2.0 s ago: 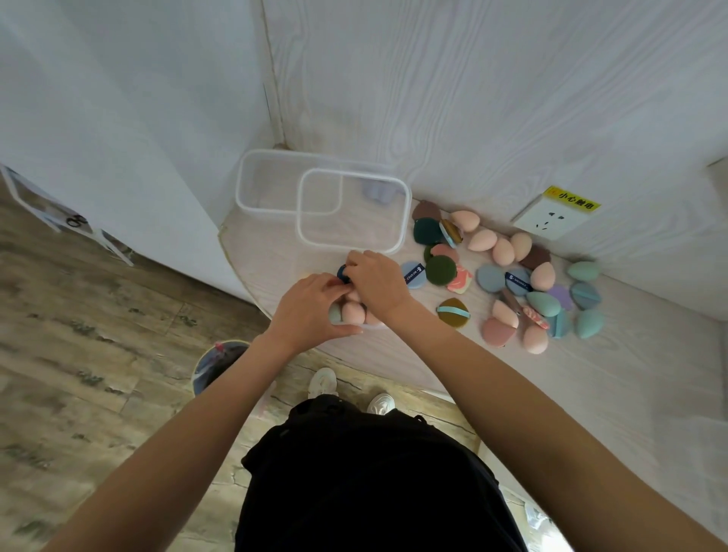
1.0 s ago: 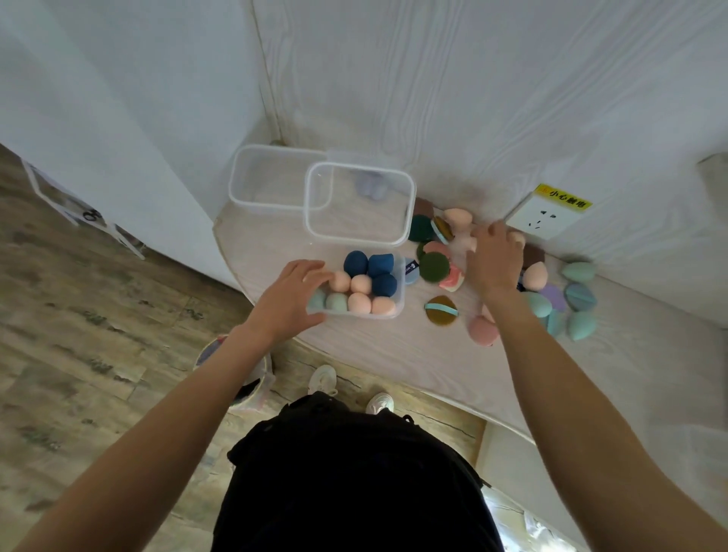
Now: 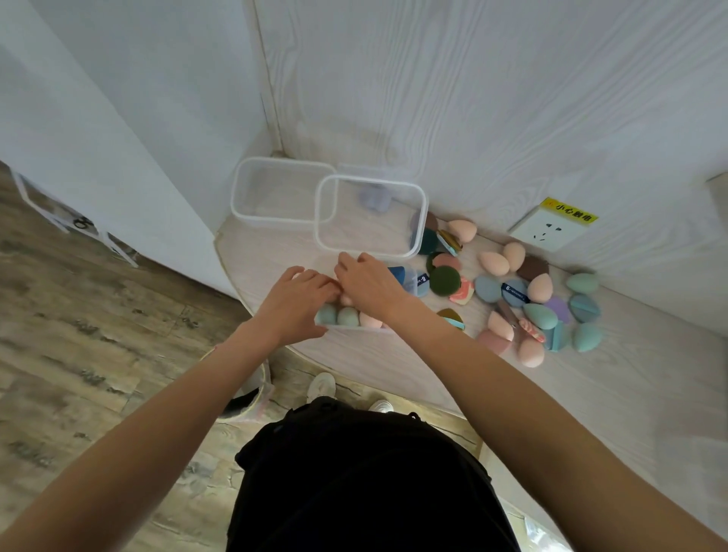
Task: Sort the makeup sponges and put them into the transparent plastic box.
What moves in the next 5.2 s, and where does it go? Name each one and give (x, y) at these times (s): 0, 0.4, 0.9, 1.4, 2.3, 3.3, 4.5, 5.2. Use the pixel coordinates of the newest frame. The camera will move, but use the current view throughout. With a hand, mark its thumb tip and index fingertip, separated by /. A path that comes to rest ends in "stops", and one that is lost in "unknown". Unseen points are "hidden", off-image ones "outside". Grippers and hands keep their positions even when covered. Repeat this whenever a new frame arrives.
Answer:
clear plastic box with hinged lid: (366, 291) (367, 297) (367, 297) (367, 297) (367, 297) (367, 297) (359, 278) (341, 303)
peach makeup sponge: (494, 263) (494, 263) (494, 263) (495, 260) hidden (334, 283) (268, 207) (268, 207)
left hand: (321, 332)/(332, 305) (319, 327)/(333, 302) (329, 327)/(339, 293) (326, 292)/(325, 271) (327, 296)/(326, 298) (324, 299)/(332, 298) (328, 265)/(320, 243) (327, 342)/(334, 283)
right hand: (355, 289)/(353, 282) (357, 296)/(354, 298) (421, 267)/(404, 260) (498, 270)/(502, 250) (339, 273)/(336, 268) (347, 282)/(340, 282) (384, 301)/(399, 275) (346, 353)/(375, 311)

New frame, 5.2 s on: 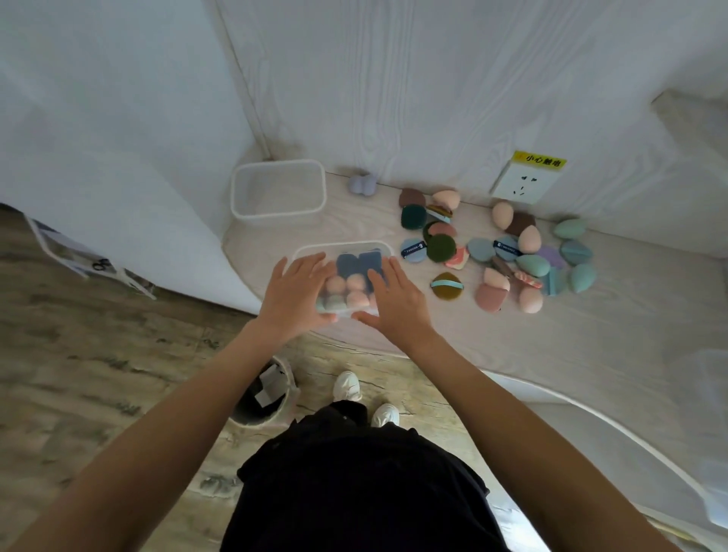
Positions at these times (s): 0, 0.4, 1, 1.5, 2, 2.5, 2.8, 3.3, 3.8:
clear plastic box with hinged lid: (344, 279) (321, 250) (349, 235) (294, 214) stops
clear plastic box with hinged lid: (279, 191) (279, 191) (288, 180) (267, 191) (350, 271) (342, 281) (342, 282) (332, 285) (337, 290)
left hand: (336, 316)/(334, 262) (322, 274)/(305, 231) (258, 200)/(258, 211) (231, 226)/(233, 233) (302, 287)/(294, 285) (313, 302)/(301, 297) (312, 301)/(301, 297) (285, 297)/(284, 300) (282, 286)/(275, 272)
right hand: (355, 323)/(376, 282) (343, 282)/(348, 239) (366, 264)/(375, 221) (334, 214)/(338, 200) (393, 296)/(403, 274) (384, 296)/(397, 264) (381, 297)/(397, 264) (378, 233)/(378, 233) (375, 188)/(370, 178)

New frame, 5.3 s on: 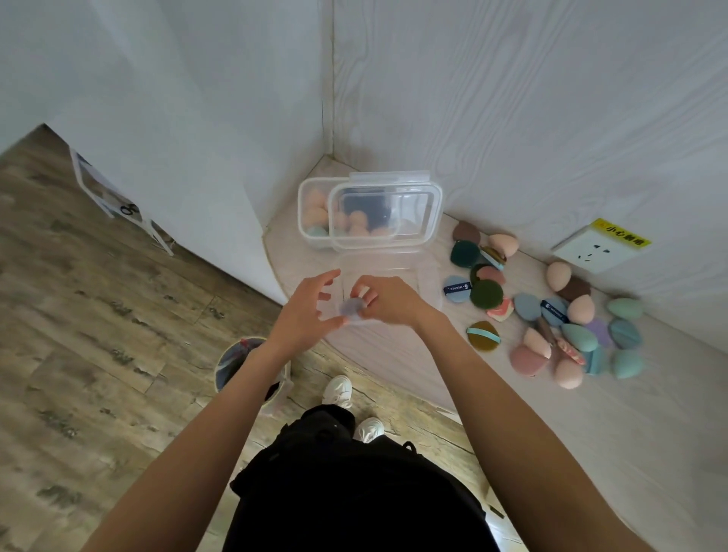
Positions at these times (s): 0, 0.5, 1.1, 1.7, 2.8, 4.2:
peach makeup sponge: (503, 244) (503, 244) (503, 244) (504, 250) (390, 297) hidden
peach makeup sponge: (569, 373) (569, 373) (569, 373) (572, 372) (448, 284) (392, 319)
left hand: (352, 315)/(338, 268) (336, 296)/(325, 264) (503, 296)/(511, 272) (500, 251)/(500, 234) (386, 299)/(397, 288) (388, 324)/(395, 299)
right hand: (357, 311)/(352, 298) (370, 298)/(360, 280) (538, 366)/(553, 344) (568, 376)/(580, 363) (444, 290)/(453, 271) (394, 300)/(397, 286)

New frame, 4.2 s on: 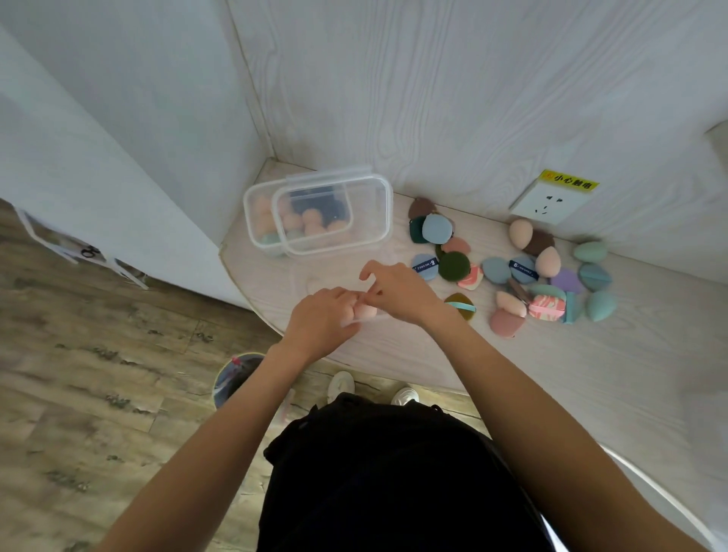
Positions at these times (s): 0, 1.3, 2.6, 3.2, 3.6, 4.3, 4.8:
peach makeup sponge: (365, 311) (409, 299) stops
peach makeup sponge: (548, 262) (548, 261) (403, 288) hidden hidden hidden hidden
mint green makeup sponge: (547, 291) (547, 291) (547, 291) (547, 291) (545, 270) (409, 277) (403, 277)
left hand: (360, 317)/(363, 290) (389, 309)/(393, 296) (394, 312)/(395, 283) (402, 307)/(408, 294) (401, 307)/(408, 296) (400, 313)/(405, 300) (400, 314)/(404, 302)
right hand: (360, 292)/(362, 278) (539, 279)/(541, 262) (404, 276)/(403, 277) (560, 288)/(557, 281) (546, 268)/(553, 259) (408, 271)/(405, 269) (504, 249)/(507, 236)

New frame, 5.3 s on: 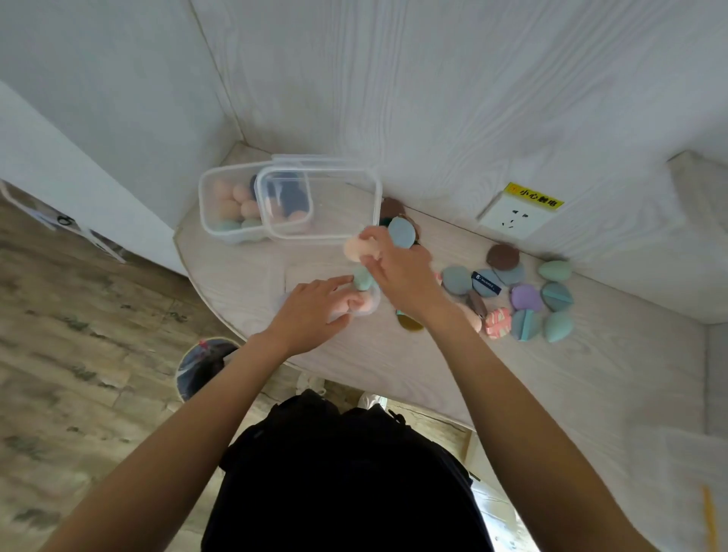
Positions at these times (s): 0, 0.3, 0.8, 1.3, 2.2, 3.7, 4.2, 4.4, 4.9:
peach makeup sponge: (359, 248) (331, 269) (347, 279) stops
peach angled makeup sponge: (470, 318) (470, 318) (470, 318) (470, 318) (459, 310) (323, 286) (329, 283) stops
mint green makeup sponge: (557, 327) (557, 327) (557, 327) (557, 327) (557, 327) (557, 327) (565, 322) (567, 321) (435, 279)
left hand: (350, 312)/(359, 300) (345, 318)/(356, 305) (349, 318)/(338, 273) (351, 318)/(344, 279) (355, 320)/(346, 284) (320, 319)/(320, 280) (343, 319)/(346, 293) (349, 320)/(349, 293) (349, 319)/(344, 289)
right hand: (367, 253)/(364, 237) (337, 266)/(332, 259) (347, 278)/(340, 258) (478, 309)/(481, 306) (455, 323)/(463, 296) (332, 281)/(322, 259) (520, 319)/(523, 311) (536, 325)/(549, 313) (431, 287)/(434, 260)

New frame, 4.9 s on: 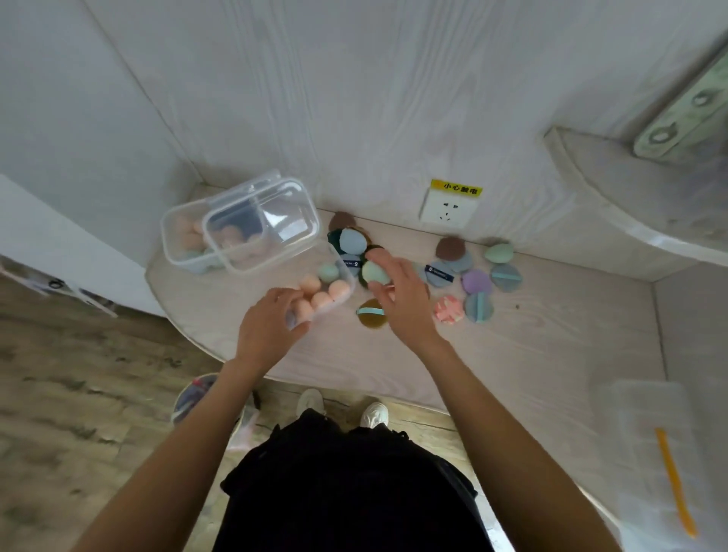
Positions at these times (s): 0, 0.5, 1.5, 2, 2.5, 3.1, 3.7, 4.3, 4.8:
mint green makeup sponge: (375, 272) (263, 287) (267, 301) stops
mint green makeup sponge: (498, 253) (498, 253) (498, 253) (498, 253) (493, 253) (430, 272) (292, 266) (292, 272) (293, 278)
left hand: (309, 323)/(300, 296) (288, 337)/(283, 316) (259, 300)/(258, 281) (267, 306)/(269, 303) (362, 306)/(365, 283) (337, 299)/(332, 265) (310, 316)/(292, 288) (312, 323)/(293, 288) (212, 225)/(231, 232)
right hand: (373, 280)/(372, 255) (266, 290)/(263, 276) (298, 287)/(287, 284) (309, 282)/(297, 276) (485, 271)/(488, 242) (423, 271)/(434, 255) (295, 277)/(297, 268) (296, 267)/(299, 276) (307, 198)/(324, 174)

